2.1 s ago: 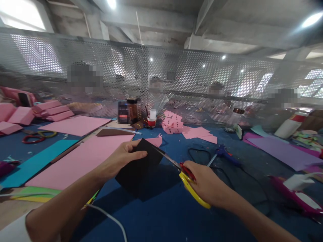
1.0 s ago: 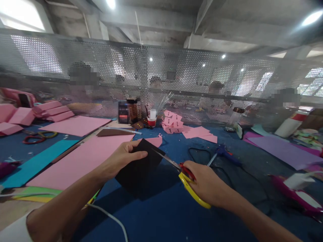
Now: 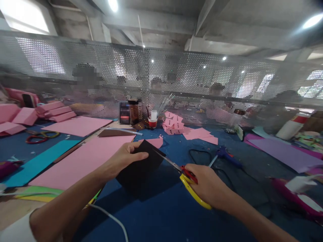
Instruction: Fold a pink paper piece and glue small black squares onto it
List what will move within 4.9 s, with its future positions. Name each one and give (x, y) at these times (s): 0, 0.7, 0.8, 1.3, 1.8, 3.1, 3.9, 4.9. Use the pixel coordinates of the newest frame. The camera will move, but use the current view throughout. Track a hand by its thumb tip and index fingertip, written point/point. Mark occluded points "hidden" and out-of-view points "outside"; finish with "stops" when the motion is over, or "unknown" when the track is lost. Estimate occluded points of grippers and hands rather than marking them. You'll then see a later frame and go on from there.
red and yellow scissors: (184, 173) (183, 174) (183, 174) (182, 176) (182, 177) (181, 178) (180, 179) (179, 180)
black paper sheet: (141, 169) (139, 170) (140, 171) (139, 173) (139, 174) (139, 178) (140, 182) (141, 186)
left hand: (150, 155)/(153, 151) (150, 154)/(153, 152) (150, 155)/(153, 152) (151, 155)/(155, 155) (152, 155)/(155, 154) (153, 158)/(158, 158) (155, 162)/(159, 161) (156, 165)/(160, 164)
right hand: (187, 180)/(193, 181) (186, 181)/(191, 182) (186, 181)/(190, 182) (185, 182)/(188, 182) (184, 184)/(187, 184) (183, 183)/(187, 183) (181, 184)/(185, 185) (180, 186)/(184, 186)

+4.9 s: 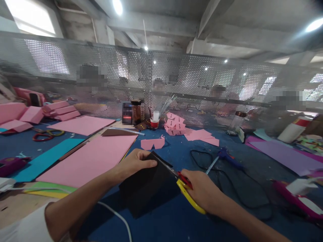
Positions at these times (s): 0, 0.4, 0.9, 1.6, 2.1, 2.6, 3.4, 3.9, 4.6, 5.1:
red and yellow scissors: (181, 179) (180, 180) (180, 180) (180, 181) (180, 180) (181, 177) (183, 171) stops
black paper sheet: (144, 184) (144, 185) (144, 184) (144, 185) (144, 185) (143, 184) (113, 146) stops
left hand: (159, 164)/(163, 163) (160, 166)/(164, 164) (160, 166)/(164, 165) (159, 166)/(163, 165) (159, 167)/(164, 166) (159, 166)/(160, 169) (129, 133)/(129, 132) (161, 175)/(162, 175) (162, 173)/(162, 177) (158, 173)/(161, 177)
right hand: (182, 185)/(185, 185) (181, 185)/(185, 185) (182, 185)/(185, 186) (183, 185)/(185, 186) (183, 186)/(185, 187) (184, 183)/(186, 184) (184, 175)/(188, 177) stops

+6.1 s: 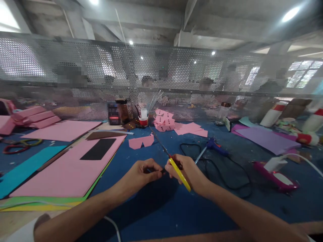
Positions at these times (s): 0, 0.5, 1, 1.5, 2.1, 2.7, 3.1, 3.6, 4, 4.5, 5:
red and yellow scissors: (172, 160) (173, 157) (167, 170) (168, 170) (168, 170) (168, 170) (169, 170) (169, 170) (169, 169) (170, 169) (172, 163)
thin black paper strip: (161, 171) (157, 166) (149, 158) (149, 157) (149, 157) (149, 158) (149, 158) (149, 158) (149, 158) (149, 157) (148, 161)
left hand: (164, 174)/(164, 175) (160, 168)/(157, 169) (147, 153)/(146, 155) (146, 153)/(147, 156) (146, 153)/(147, 157) (147, 153)/(146, 157) (147, 153)/(147, 157) (147, 154)/(146, 157) (147, 154)/(146, 157) (147, 154)/(145, 158) (150, 157)/(147, 160)
right hand: (166, 167)/(168, 169) (167, 165)/(168, 167) (165, 177)/(172, 176) (168, 174)/(172, 174) (168, 173)/(173, 172) (170, 173)/(174, 173) (170, 173)/(174, 173) (171, 173)/(175, 174) (172, 173)/(176, 174) (173, 173)/(176, 174) (168, 167)/(174, 173)

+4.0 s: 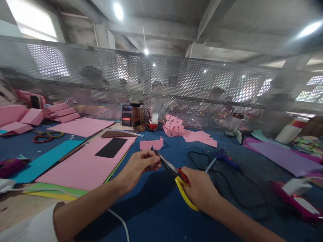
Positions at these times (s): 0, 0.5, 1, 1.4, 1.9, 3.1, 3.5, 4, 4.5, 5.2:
red and yellow scissors: (179, 176) (179, 176) (182, 170) (185, 164) (183, 167) (185, 165) (182, 169) (181, 171) (180, 173) (180, 174)
thin black paper strip: (163, 162) (163, 161) (161, 164) (166, 173) (171, 177) (171, 170) (171, 177) (167, 169) (152, 157) (151, 157)
left hand: (161, 158)/(159, 161) (161, 158)/(158, 161) (163, 161)/(160, 163) (169, 173)/(167, 174) (171, 180)/(171, 181) (167, 167)/(167, 168) (171, 181)/(172, 184) (168, 171)/(166, 172) (156, 154)/(156, 158) (155, 155)/(156, 156)
right hand: (182, 180)/(185, 181) (182, 181)/(185, 182) (179, 173)/(185, 180) (177, 171)/(180, 176) (176, 174)/(178, 177) (179, 171)/(180, 174) (177, 174)/(177, 178) (179, 178)/(178, 180) (183, 177)/(184, 176) (181, 178)/(184, 177)

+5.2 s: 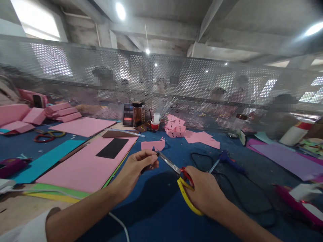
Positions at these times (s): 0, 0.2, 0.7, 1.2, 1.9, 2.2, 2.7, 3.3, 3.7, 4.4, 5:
right hand: (184, 181)/(187, 180) (183, 181)/(187, 180) (184, 181)/(187, 178) (184, 182)/(187, 180) (184, 182)/(188, 182) (185, 183)/(189, 184) (184, 184)/(188, 185) (185, 182)/(186, 182) (182, 185)/(185, 185) (183, 185)/(186, 185) (183, 185)/(187, 187)

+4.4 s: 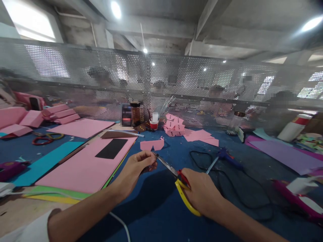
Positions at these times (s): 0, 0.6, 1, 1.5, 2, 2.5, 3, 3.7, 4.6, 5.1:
red and yellow scissors: (179, 178) (179, 179) (179, 179) (182, 171) (180, 173) (181, 174) (180, 175) (180, 177) stops
thin black paper strip: (153, 160) (153, 160) (154, 160) (161, 164) (171, 182) (171, 182) (153, 158) stops
left hand: (156, 158)/(157, 162) (157, 158)/(156, 162) (157, 158)/(157, 162) (162, 164)/(162, 164) (172, 186)/(171, 181) (172, 183)/(169, 185) (157, 156)/(157, 159) (156, 156)/(156, 158) (157, 157)/(157, 161) (156, 158)/(157, 161)
right hand: (182, 183)/(185, 183) (182, 183)/(186, 185) (183, 184)/(186, 185) (178, 176)/(183, 182) (174, 181)/(176, 182) (175, 180)/(178, 182) (180, 180)/(183, 179) (180, 181)/(185, 182) (181, 182)/(186, 184) (181, 181)/(187, 184)

